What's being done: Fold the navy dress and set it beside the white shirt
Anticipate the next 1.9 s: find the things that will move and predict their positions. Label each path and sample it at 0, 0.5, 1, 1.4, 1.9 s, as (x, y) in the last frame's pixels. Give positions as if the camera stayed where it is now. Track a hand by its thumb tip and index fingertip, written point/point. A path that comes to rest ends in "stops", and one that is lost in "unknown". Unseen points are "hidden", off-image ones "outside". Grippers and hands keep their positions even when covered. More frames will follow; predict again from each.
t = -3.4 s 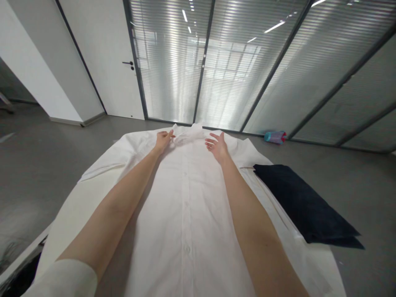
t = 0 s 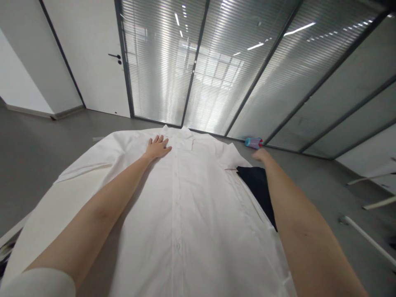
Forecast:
white button-up shirt: (178, 210) (178, 210) (179, 209) (178, 209) (177, 218)
left hand: (171, 148)/(169, 140) (171, 148)/(168, 140) (171, 148)/(168, 140) (185, 137)/(185, 132) (186, 152)/(187, 146)

